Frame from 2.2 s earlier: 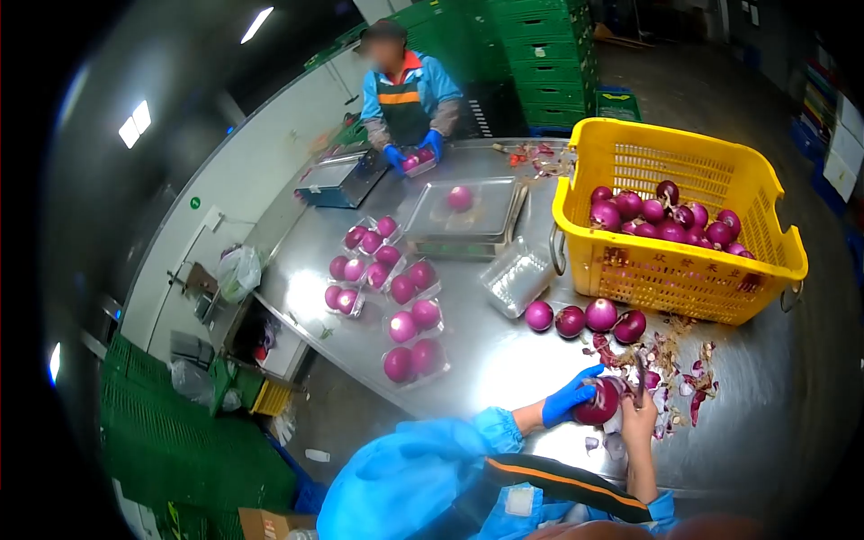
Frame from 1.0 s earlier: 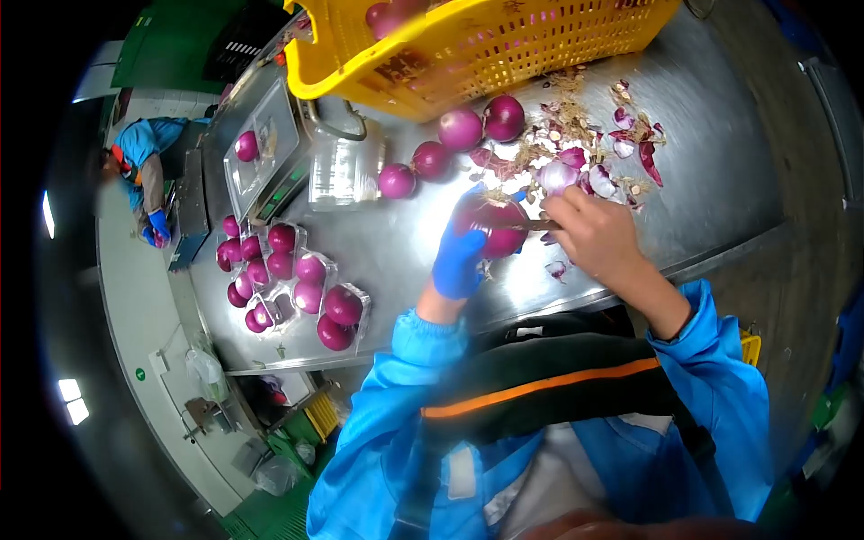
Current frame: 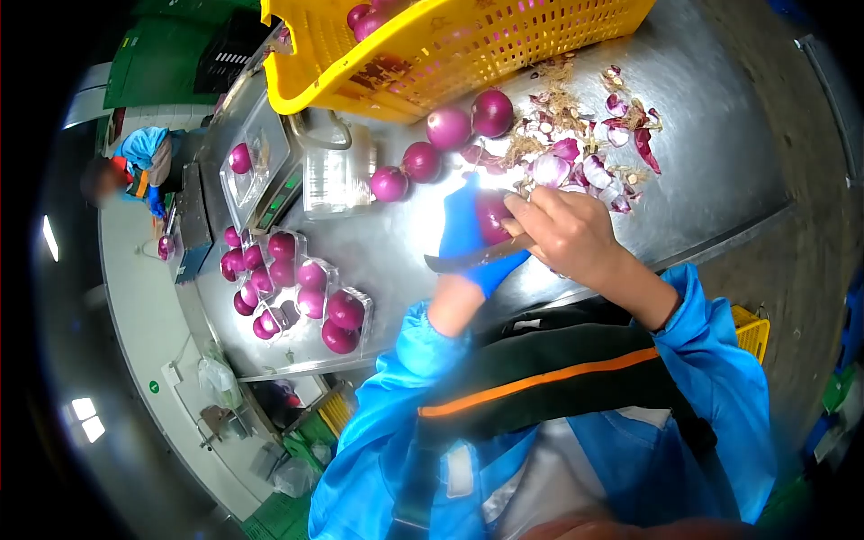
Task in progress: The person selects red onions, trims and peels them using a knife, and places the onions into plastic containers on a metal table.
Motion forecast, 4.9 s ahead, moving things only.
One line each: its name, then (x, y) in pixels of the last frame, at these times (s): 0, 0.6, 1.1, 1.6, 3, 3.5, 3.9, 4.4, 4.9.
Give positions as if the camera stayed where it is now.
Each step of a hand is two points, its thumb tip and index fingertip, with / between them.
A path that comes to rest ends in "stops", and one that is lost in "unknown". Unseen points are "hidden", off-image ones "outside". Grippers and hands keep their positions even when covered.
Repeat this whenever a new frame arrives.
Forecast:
curved knife: (486, 254) (548, 186) (520, 204) (529, 156) (545, 216) (540, 190) (519, 229) (532, 181) (511, 213)
dark red onion: (494, 220) (485, 218) (484, 221) (497, 217) (498, 224) (493, 219) (504, 240) (503, 223) (492, 223)
left hand: (535, 228)/(509, 201) (505, 245)/(463, 175) (520, 238)/(453, 181) (525, 251)/(478, 170) (435, 203)/(499, 195) (502, 247)/(484, 187) (517, 264)/(497, 207) (491, 242)/(473, 192) (516, 253)/(462, 186)
right hand: (516, 223)/(518, 200) (550, 197)/(560, 174) (548, 208)/(544, 186) (527, 196)/(516, 173) (530, 229)/(525, 189) (544, 209)/(542, 201) (555, 222)/(541, 203) (530, 217)/(515, 205) (541, 225)/(538, 193)

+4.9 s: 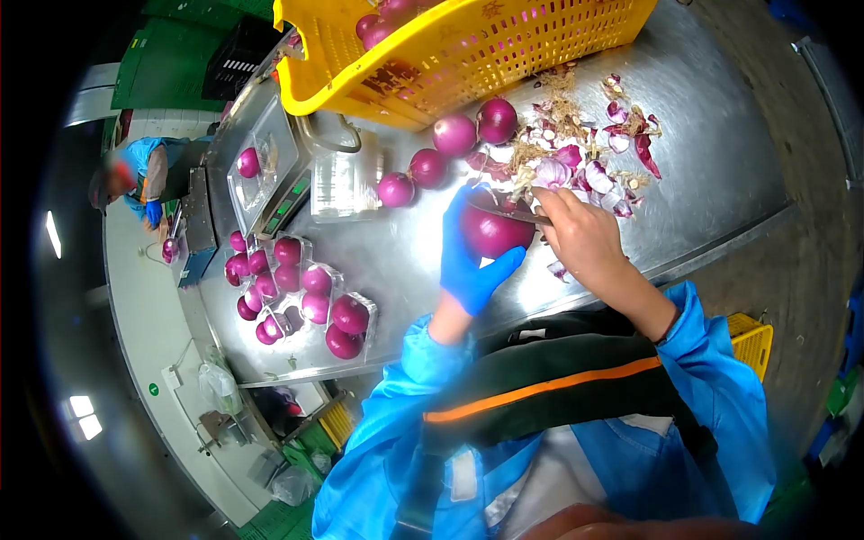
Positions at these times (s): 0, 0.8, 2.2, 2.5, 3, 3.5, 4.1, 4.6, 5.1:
curved knife: (516, 215) (549, 178) (422, 232) (283, 193) (233, 169) (262, 148) (248, 157) (249, 197) (295, 185)
dark red onion: (497, 225) (500, 235) (414, 264) (299, 222) (250, 183) (249, 183) (251, 180) (211, 205) (222, 211)
small purple onion: (248, 162) (248, 162) (248, 162) (248, 162) (248, 162) (248, 162) (246, 160) (206, 197) (232, 201)
clear plastic container: (258, 165) (258, 165) (258, 165) (258, 165) (258, 165) (258, 165) (259, 166) (213, 198) (231, 205)
left hand: (521, 252)/(469, 189) (516, 269)/(481, 197) (387, 256)/(380, 224) (280, 261)/(280, 244) (277, 286)/(276, 273) (230, 250)/(231, 238) (263, 182)/(262, 174) (220, 206)/(218, 202) (234, 209)/(224, 216)
right hand: (544, 227)/(541, 196) (528, 212)/(537, 190) (406, 264)/(409, 238) (289, 236)/(291, 201) (236, 181)/(243, 164) (265, 171)/(279, 157) (255, 178)/(264, 171) (250, 215)/(255, 195) (295, 208)/(299, 196)

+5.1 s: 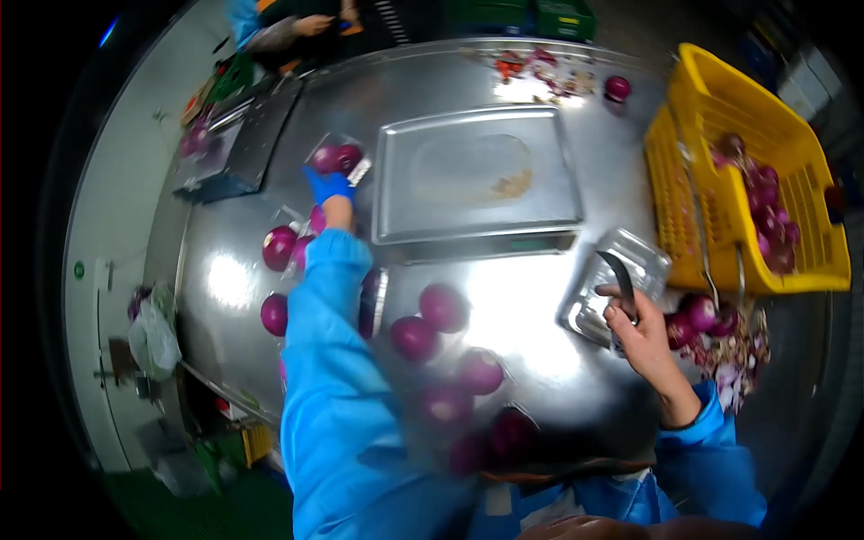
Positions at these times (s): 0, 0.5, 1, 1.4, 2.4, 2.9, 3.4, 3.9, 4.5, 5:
curved knife: (624, 283) (678, 364) (726, 382) (750, 362) (752, 358) (765, 362) (775, 340) (757, 345) (745, 343) (748, 353)
clear plastic container: (618, 285) (630, 288) (629, 295) (679, 419) (694, 409) stops
stack of clear plastic containers: (614, 292) (614, 292) (623, 295) (640, 307) stops
peeled purple onion: (699, 313) (699, 313) (699, 313) (699, 313) (739, 344) (739, 375) (755, 366) (718, 340) (718, 351) (718, 351)
left hand: (341, 170)/(316, 165) (651, 335)/(634, 314) (627, 338)/(610, 342) (693, 431)/(694, 413) (754, 366)/(742, 315) (752, 369)/(739, 358) (769, 369)/(756, 349) (721, 358)/(729, 319) (773, 371)/(779, 347) (724, 212)/(723, 202)
right hand: (608, 313)/(604, 294) (667, 385)/(659, 375) (721, 398)/(714, 390) (746, 377)/(739, 372) (747, 372)/(741, 369) (759, 384)/(757, 363) (770, 359)/(760, 345) (750, 363)/(745, 354) (741, 351)/(737, 347) (739, 347)/(737, 338)

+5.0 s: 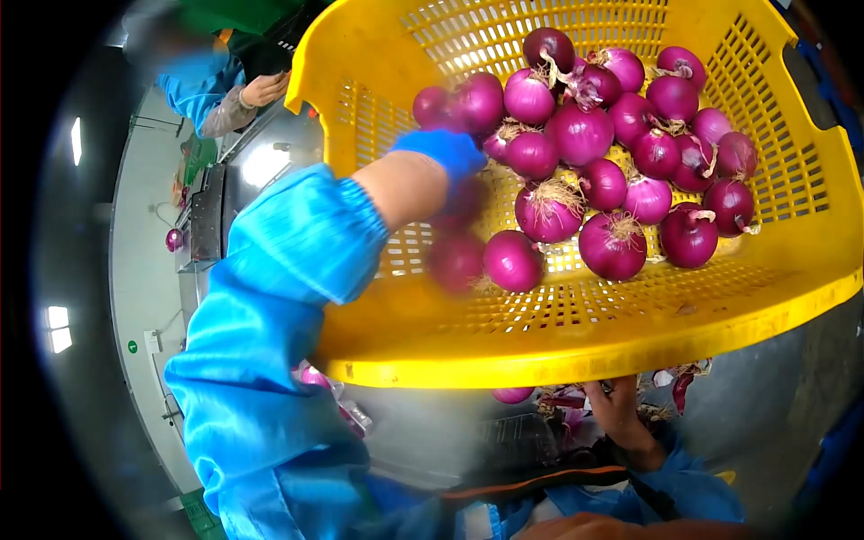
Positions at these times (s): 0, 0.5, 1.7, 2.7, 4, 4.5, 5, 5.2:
curved knife: (606, 386) hidden (658, 416) (633, 498) (625, 516) (589, 501) (642, 468) (608, 494)
large red onion: (513, 261) (517, 259) outside (575, 518) (594, 512) (573, 520) outside (579, 509)
left hand: (461, 192)/(474, 170) (509, 270)/(501, 244) outside/(471, 463) (579, 537)/(581, 477) outside/(607, 474) outside/(594, 472) outside/(602, 501) (579, 536)/(592, 470)
right hand: (584, 377)/(584, 361) (589, 380)/(596, 370) (631, 444)/(621, 422) (616, 514)/(633, 488) (604, 517)/(635, 489) (612, 503)/(617, 502) (647, 476)/(658, 467) (624, 496)/(637, 491)

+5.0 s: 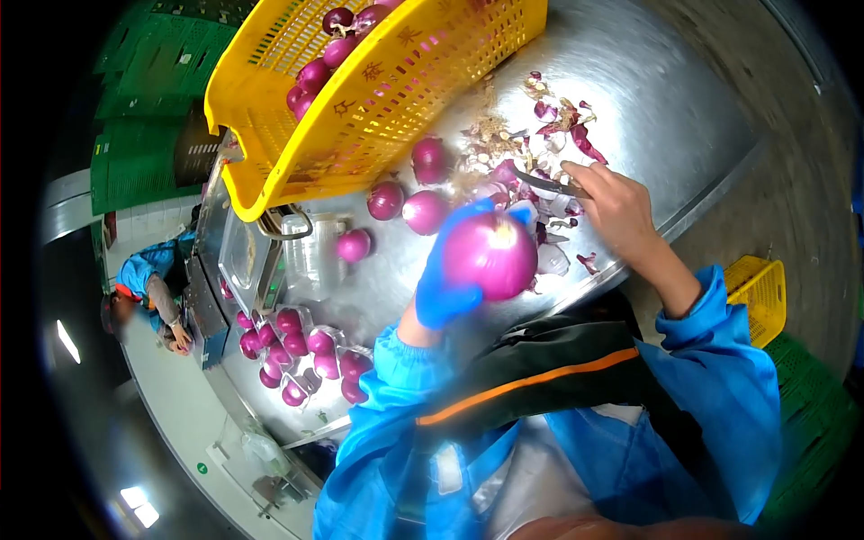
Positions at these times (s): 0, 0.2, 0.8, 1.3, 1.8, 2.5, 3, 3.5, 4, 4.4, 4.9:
curved knife: (553, 186) (523, 215) (551, 193) (535, 160) (544, 198) (515, 207) (511, 202) (513, 197) (505, 186) (498, 176) (496, 108)
large red onion: (489, 256) (483, 227) (485, 221) (489, 233) (448, 273) (439, 273) stops
large red onion: hidden hidden hidden hidden hidden (349, 155) (349, 155) (356, 160) (363, 169) (351, 125) (256, 124)
left hand: (481, 292)/(494, 203) (516, 263)/(462, 183) (528, 255)/(450, 177) (525, 271)/(454, 182) (465, 295)/(441, 239) (245, 78)/(248, 67) (339, 100)/(339, 92) (355, 163)/(355, 151) (359, 171)/(359, 166) (349, 138)/(349, 121) (214, 162)/(277, 93)
right hand: (575, 198)/(563, 171) (554, 218)/(544, 191) (539, 202)/(538, 167) (531, 186)/(533, 160) (538, 209)/(542, 197) (527, 230)/(528, 238) (508, 215)/(497, 219) (516, 213)/(497, 213) (488, 172)/(478, 179) (510, 197)/(499, 198) (485, 138)/(478, 159)

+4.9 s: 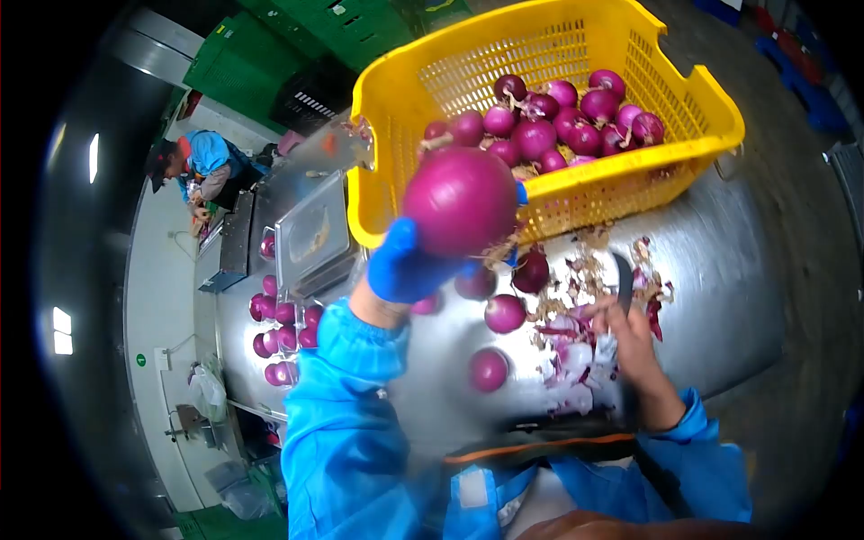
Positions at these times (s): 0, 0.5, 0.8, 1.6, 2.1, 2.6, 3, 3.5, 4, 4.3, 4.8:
curved knife: (624, 286) (561, 361) (588, 368) (579, 360) (633, 356) (574, 385) (560, 382) (588, 369) (645, 349) (572, 389) (549, 385)
large red onion: (460, 202) (547, 361) (550, 377) (559, 370) (584, 367) (549, 381) (546, 394) (545, 372) (538, 369) (547, 393) (517, 418)
left hand: (416, 223)/(481, 174) (557, 398)/(545, 321) (559, 411)/(548, 337) (564, 403)/(543, 327) (560, 392)/(558, 325) (551, 398)/(551, 341) (550, 409)/(556, 357) (558, 396)/(548, 336) (554, 400)/(536, 333) (541, 407)/(553, 356) (517, 400)/(553, 396)
right hand: (606, 308)/(588, 315) (597, 368)/(594, 349) (606, 374)/(607, 354) (601, 382)/(608, 358) (608, 384)/(610, 345) (594, 392)/(597, 381) (595, 386)/(594, 377) (599, 382)/(604, 360) (610, 379)/(608, 376) (591, 397)/(600, 388) (575, 388)/(576, 377)

